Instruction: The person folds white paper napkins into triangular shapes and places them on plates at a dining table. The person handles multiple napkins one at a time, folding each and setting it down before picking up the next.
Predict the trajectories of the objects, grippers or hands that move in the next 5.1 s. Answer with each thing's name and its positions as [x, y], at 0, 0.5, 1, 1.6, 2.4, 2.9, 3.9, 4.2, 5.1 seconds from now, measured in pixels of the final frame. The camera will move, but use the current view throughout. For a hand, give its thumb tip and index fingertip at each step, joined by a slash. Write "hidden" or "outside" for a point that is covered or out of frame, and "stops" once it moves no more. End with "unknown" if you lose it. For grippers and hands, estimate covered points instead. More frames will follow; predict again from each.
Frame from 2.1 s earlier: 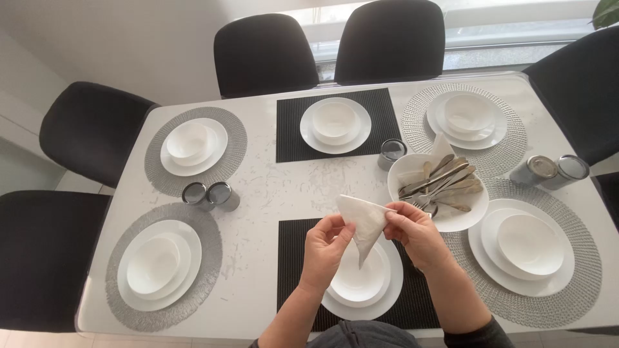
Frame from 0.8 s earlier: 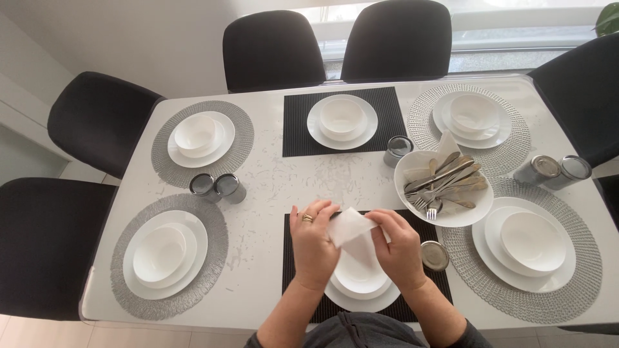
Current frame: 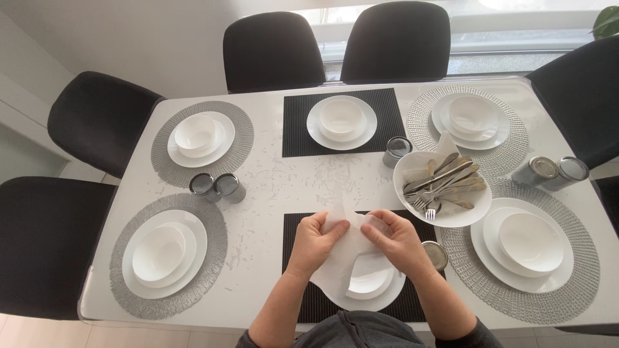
white paper napkin: [344, 247] [347, 246] [351, 250] [349, 235] [366, 232] [352, 219] [354, 236] [356, 248] [353, 224]
left hand: [347, 224]/[341, 229] [361, 240]/[351, 235] [367, 260]/[358, 252] [323, 212]/[326, 222] [340, 219]/[310, 189] [328, 217]/[328, 221] [326, 217]/[328, 228] [322, 210]/[324, 232] [329, 222]/[332, 224]
right hand: [360, 228]/[361, 224] [353, 238]/[355, 236] [352, 224]/[355, 226] [388, 216]/[382, 212] [372, 231]/[366, 231] [420, 199]/[375, 200] [360, 220]/[367, 223] [364, 226]/[371, 223] [391, 203]/[385, 202]

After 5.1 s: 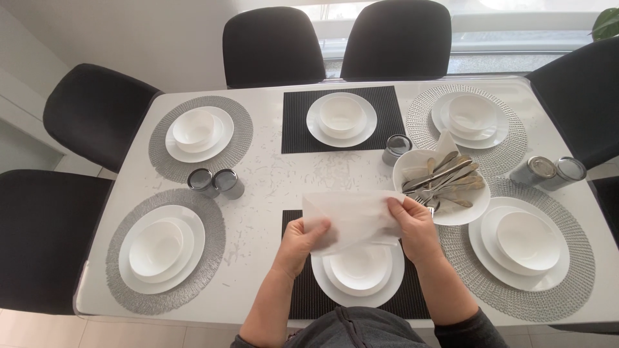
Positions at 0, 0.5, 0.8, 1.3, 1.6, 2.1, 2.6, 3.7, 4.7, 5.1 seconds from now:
white paper napkin: [352, 221] [343, 216] [344, 212] [337, 211] [352, 221] [363, 217] [356, 207] [360, 229] [362, 223] [340, 214]
left hand: [329, 219]/[331, 222] [307, 209]/[314, 214] [322, 213]/[324, 217] [308, 206]/[312, 219] [323, 215]/[324, 227] [332, 230]/[333, 233] [307, 216]/[308, 214] [295, 219]/[299, 216] [351, 231]/[355, 233] [325, 215]/[332, 213]
right hand: [390, 201]/[384, 200] [377, 209]/[376, 215] [383, 206]/[380, 216] [384, 211]/[380, 217] [376, 210]/[377, 212] [395, 198]/[396, 199] [404, 201]/[407, 195] [418, 197]/[416, 197] [381, 205]/[376, 189] [375, 218]/[376, 211]

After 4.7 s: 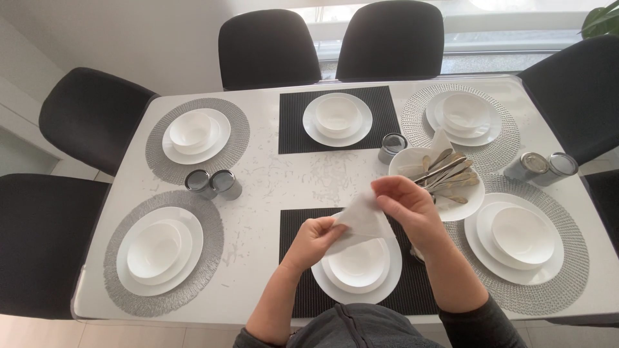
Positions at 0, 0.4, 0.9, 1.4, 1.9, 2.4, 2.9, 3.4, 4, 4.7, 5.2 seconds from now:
white paper napkin: [360, 219] [339, 211] [341, 212] [343, 212] [342, 208] [341, 234] [347, 252] [348, 246] [349, 244] [345, 250] [360, 232]
left hand: [349, 227]/[353, 229] [323, 213]/[330, 210] [324, 213]/[331, 210] [327, 214]/[327, 210] [327, 221]/[325, 210] [329, 218]/[329, 217] [348, 228]/[346, 234] [338, 214]/[342, 225] [339, 216]/[340, 227] [343, 220]/[341, 233] [338, 231]/[336, 241]
right hand: [378, 200]/[373, 185] [373, 214]/[373, 207] [378, 211]/[373, 212] [379, 207]/[386, 199] [368, 219]/[371, 204] [371, 215]/[368, 209] [348, 218]/[348, 222] [352, 208]/[368, 229] [352, 216]/[353, 210] [344, 220]/[344, 223] [369, 204]/[369, 207]

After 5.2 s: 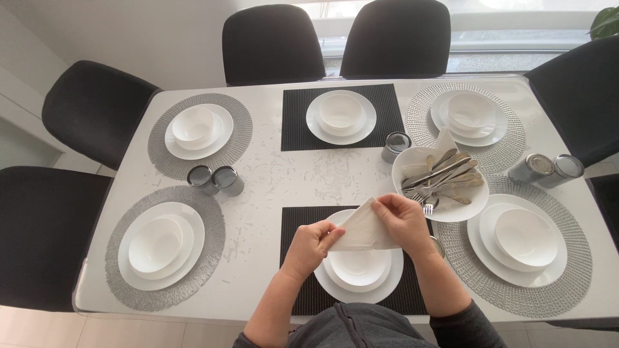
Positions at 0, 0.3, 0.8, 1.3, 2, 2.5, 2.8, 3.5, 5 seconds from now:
white paper napkin: [364, 231] [370, 206] [342, 217] [364, 246] [351, 225] [350, 218] [345, 215] [361, 236] [357, 249]
left hand: [341, 229]/[339, 240] [323, 212]/[330, 233] [339, 216]/[343, 219] [354, 234]/[356, 233] [346, 225]/[342, 224] [343, 224]/[338, 224] [339, 218]/[336, 219] [355, 229]/[352, 228] [356, 224]/[354, 224]
right hand: [373, 203]/[373, 205] [384, 194]/[385, 194] [349, 221]/[357, 206] [363, 203]/[366, 217] [367, 206]/[364, 208] [367, 208]/[365, 211] [342, 238]/[345, 235] [349, 220]/[355, 217] [354, 218]/[356, 217]

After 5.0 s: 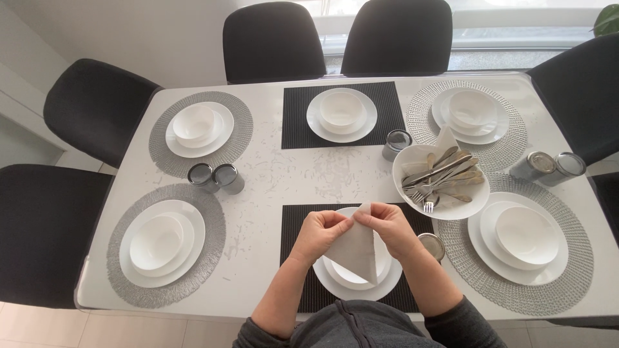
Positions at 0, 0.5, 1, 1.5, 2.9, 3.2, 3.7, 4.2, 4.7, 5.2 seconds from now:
white paper napkin: [356, 246] [371, 239] [358, 213] [342, 203] [355, 226] [353, 222] [354, 229] [358, 233] [363, 236] [359, 234]
left hand: [355, 222]/[353, 222] [348, 232]/[346, 229] [345, 217]/[341, 216] [325, 209]/[323, 208] [349, 226]/[343, 225] [344, 223]/[339, 223] [347, 224]/[343, 225] [348, 229]/[345, 229] [351, 234]/[349, 233] [347, 230]/[344, 227]
right hand: [353, 216]/[355, 215] [377, 199]/[378, 199] [341, 229]/[348, 223] [344, 242]/[348, 237] [351, 217]/[359, 219] [362, 211]/[363, 208] [362, 212]/[364, 206] [367, 205]/[366, 202] [380, 197]/[377, 193] [387, 187]/[384, 187]

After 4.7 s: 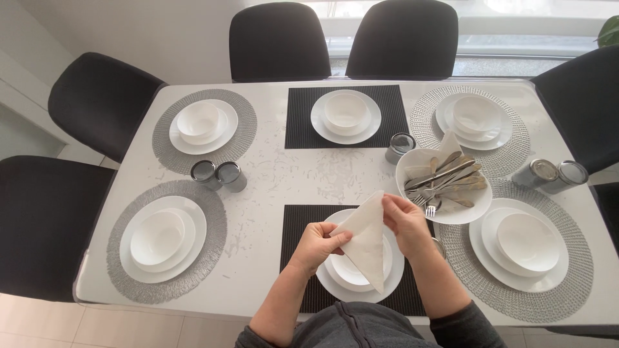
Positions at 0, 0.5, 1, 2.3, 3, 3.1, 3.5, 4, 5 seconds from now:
white paper napkin: [366, 238] [361, 235] [349, 215] [350, 224] [221, 194] [189, 182] [126, 134] [151, 129] [127, 108]
left hand: [353, 235]/[351, 234] [349, 230]/[346, 228] [340, 219]/[337, 219] [348, 234]/[345, 231] [227, 209]/[227, 206] [192, 199]/[191, 196] [130, 149]/[131, 149] [149, 143]/[152, 143] [176, 138]/[170, 128]
right hand: [383, 199]/[380, 195] [390, 189]/[387, 189] [367, 212]/[368, 211] [354, 232]/[353, 228] [290, 198]/[285, 193] [278, 194]/[274, 189] [265, 184]/[266, 180] [274, 189]/[274, 188] [277, 201]/[278, 197]

